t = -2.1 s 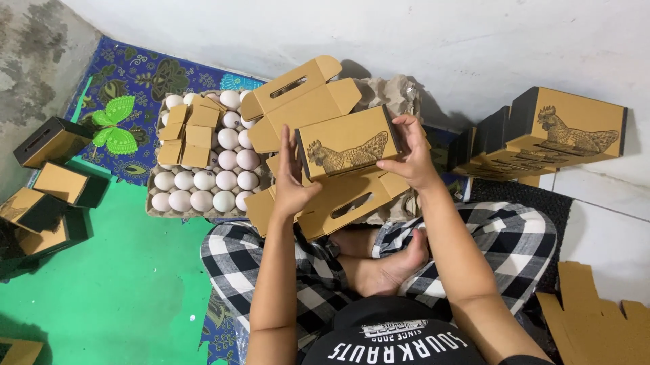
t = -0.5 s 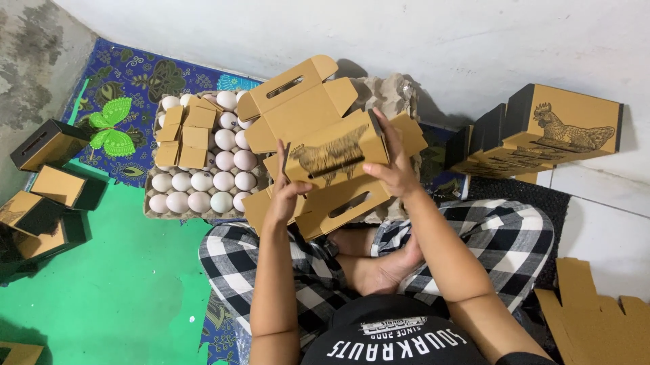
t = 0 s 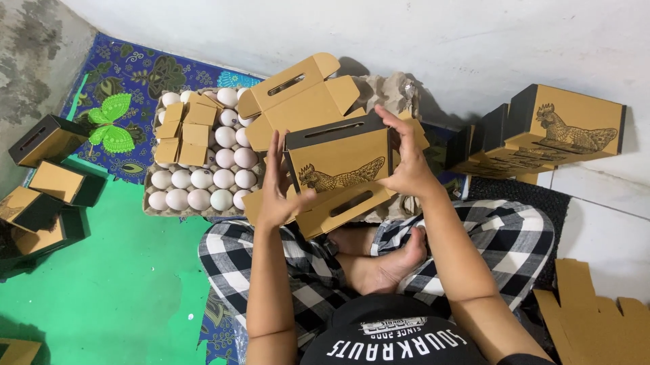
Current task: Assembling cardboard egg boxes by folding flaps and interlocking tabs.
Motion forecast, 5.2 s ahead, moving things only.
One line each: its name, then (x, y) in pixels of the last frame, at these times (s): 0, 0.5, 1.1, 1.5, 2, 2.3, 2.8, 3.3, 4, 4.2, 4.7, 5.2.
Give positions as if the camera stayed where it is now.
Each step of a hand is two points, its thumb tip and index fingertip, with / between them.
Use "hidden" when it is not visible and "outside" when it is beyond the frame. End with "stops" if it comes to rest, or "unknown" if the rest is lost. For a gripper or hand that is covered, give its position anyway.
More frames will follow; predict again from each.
assembled cardboard egg box with hen print: (339, 156) (337, 155) (325, 158) (325, 150) (334, 139) (336, 140) (349, 147) (372, 140) (589, 126) (590, 126) (590, 103) (590, 103)
flat die-cut cardboard box blank: (308, 118) (308, 118) (308, 118) (308, 118) (308, 118) (308, 118) (308, 118) (308, 118) (308, 118) (308, 118) (308, 118) (360, 156)
left hand: (322, 195)/(278, 132) (318, 192)/(287, 150) (289, 168)/(314, 164) (278, 164)/(313, 155) (264, 166)/(327, 167) (274, 161)/(326, 170) (335, 189)/(291, 140) (346, 179)/(320, 140) (521, 166)/(528, 115) (528, 165)/(535, 112) (527, 165)/(528, 108) (406, 234)/(398, 170)
right hand: (373, 170)/(379, 120) (371, 169)/(380, 120) (341, 197)/(351, 126) (345, 152)/(361, 114) (362, 130)/(387, 124) (361, 133)/(387, 128) (402, 120)/(384, 124) (401, 137)/(420, 121) (641, 155)/(628, 150) (638, 158)/(623, 153) (642, 160)/outside (455, 136)/(465, 126)

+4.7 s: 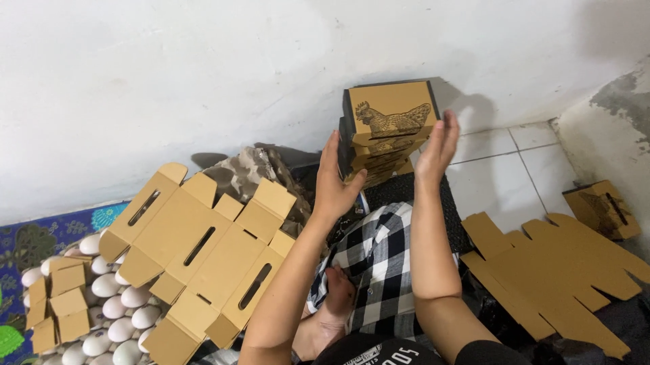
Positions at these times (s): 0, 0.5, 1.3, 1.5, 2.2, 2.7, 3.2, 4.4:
flat die-cut cardboard box blank: (203, 257) (206, 255) (196, 246) (188, 253) (202, 239) (202, 243) (189, 252) (194, 246)
left hand: (364, 169)/(337, 127) (317, 274)/(282, 222) (254, 306)/(254, 267) (252, 279)/(231, 254) (200, 240)/(154, 246) (193, 247)/(150, 250) (240, 329)/(212, 290) (194, 290)/(185, 288)
right hand: (439, 120)/(448, 111) (295, 179)/(299, 166) (286, 192)/(285, 178) (258, 187)/(258, 167) (210, 222)/(211, 186) (209, 221)/(206, 184) (282, 282)/(257, 254) (247, 236)/(255, 232)

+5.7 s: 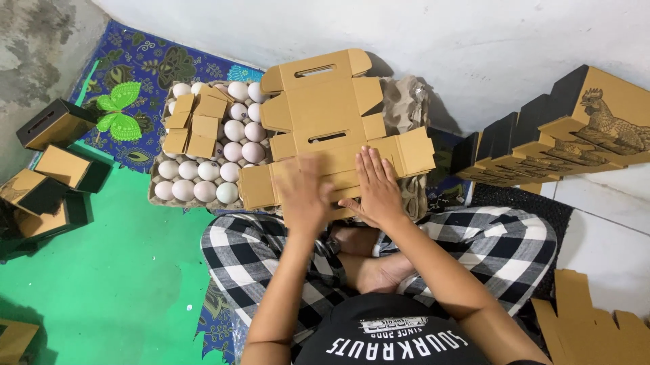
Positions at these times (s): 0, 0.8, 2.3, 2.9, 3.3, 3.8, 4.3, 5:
left hand: (329, 186)/(313, 158) (302, 182)/(274, 160) (300, 163)/(287, 146) (303, 165)/(287, 148) (322, 189)/(291, 155) (303, 200)/(296, 197) (294, 160)/(275, 145) (318, 151)/(299, 128)
right hand: (335, 204)/(358, 156) (337, 205)/(359, 156) (338, 199)/(357, 156) (331, 213)/(341, 168) (357, 193)/(387, 141) (388, 177)/(398, 179) (386, 136)/(403, 125) (375, 127)/(391, 114)

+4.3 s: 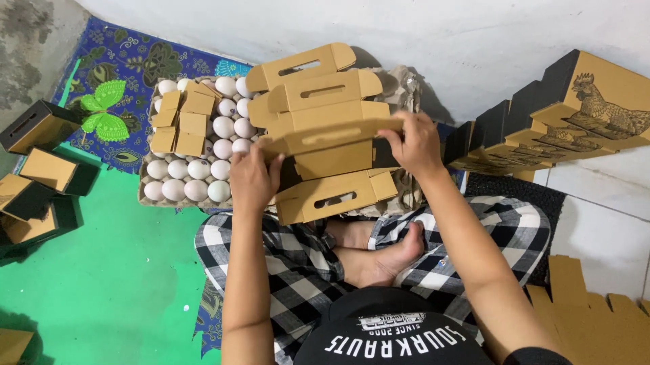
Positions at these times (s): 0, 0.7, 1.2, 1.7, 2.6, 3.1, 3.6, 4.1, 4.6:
left hand: (285, 157)/(265, 143) (309, 147)/(289, 125) (335, 162)/(323, 132) (301, 163)/(287, 136) (333, 156)/(323, 132) (334, 156)/(323, 131) (332, 157)/(319, 132) (314, 186)/(269, 136) (265, 179)/(253, 166)
right hand: (377, 130)/(393, 119) (366, 121)/(382, 108) (312, 173)/(319, 131) (322, 162)/(337, 125) (359, 144)/(376, 115) (345, 150)/(360, 112) (334, 160)/(346, 126) (368, 158)/(390, 114) (395, 140)/(406, 135)

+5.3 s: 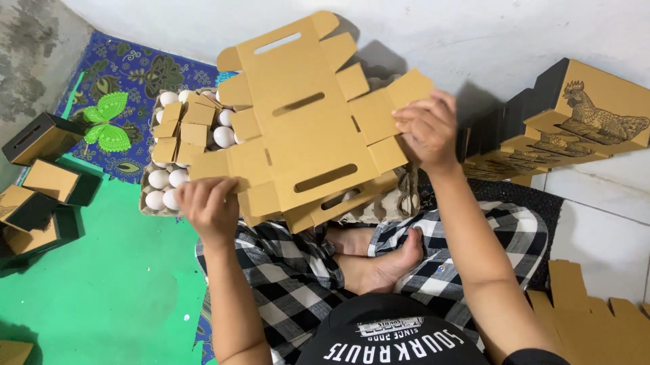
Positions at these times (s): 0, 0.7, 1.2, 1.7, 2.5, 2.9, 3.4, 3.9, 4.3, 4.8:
flat die-cut cardboard box blank: (303, 117) (311, 132) (312, 131) (311, 133) (321, 156) (324, 159) stops
left hand: (224, 177)/(237, 181) (321, 171)/(302, 146) (321, 174)/(301, 144) (320, 174)/(302, 146) (329, 141)/(314, 121) (332, 156)/(313, 124) (304, 147)/(280, 127) (352, 138)/(333, 116) (299, 147)/(273, 130) (337, 146)/(313, 117)
right hand: (393, 114)/(399, 125) (358, 97)/(357, 82) (337, 73)/(341, 59) (348, 92)/(352, 80) (373, 108)/(370, 115) (302, 142)/(302, 115) (324, 136)/(334, 109) (336, 133)/(334, 109) stops

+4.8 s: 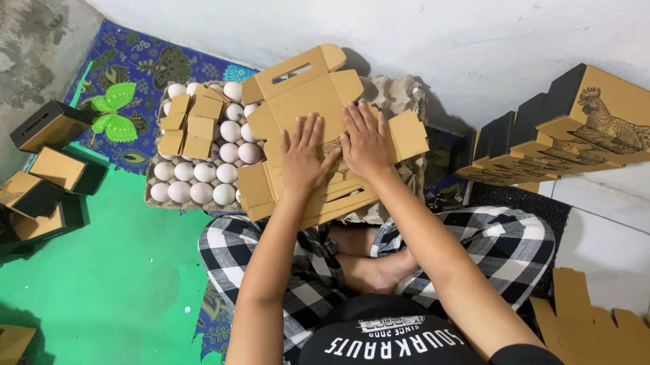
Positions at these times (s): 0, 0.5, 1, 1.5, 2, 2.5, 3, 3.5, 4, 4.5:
left hand: (343, 149)/(320, 118) (322, 206)/(292, 136) (313, 210)/(293, 145) (287, 133)/(265, 110) (306, 118)/(302, 92) (322, 123)/(315, 98) (301, 132)/(280, 110) (358, 119)/(343, 91) (317, 131)/(296, 105) (326, 128)/(308, 100)
right hand: (342, 134)/(343, 111) (330, 162)/(347, 115) (373, 189)/(359, 120) (349, 123)/(351, 78) (337, 119)/(339, 93) (303, 134)/(307, 100) (308, 126)/(325, 97) (322, 126)/(322, 95) stops

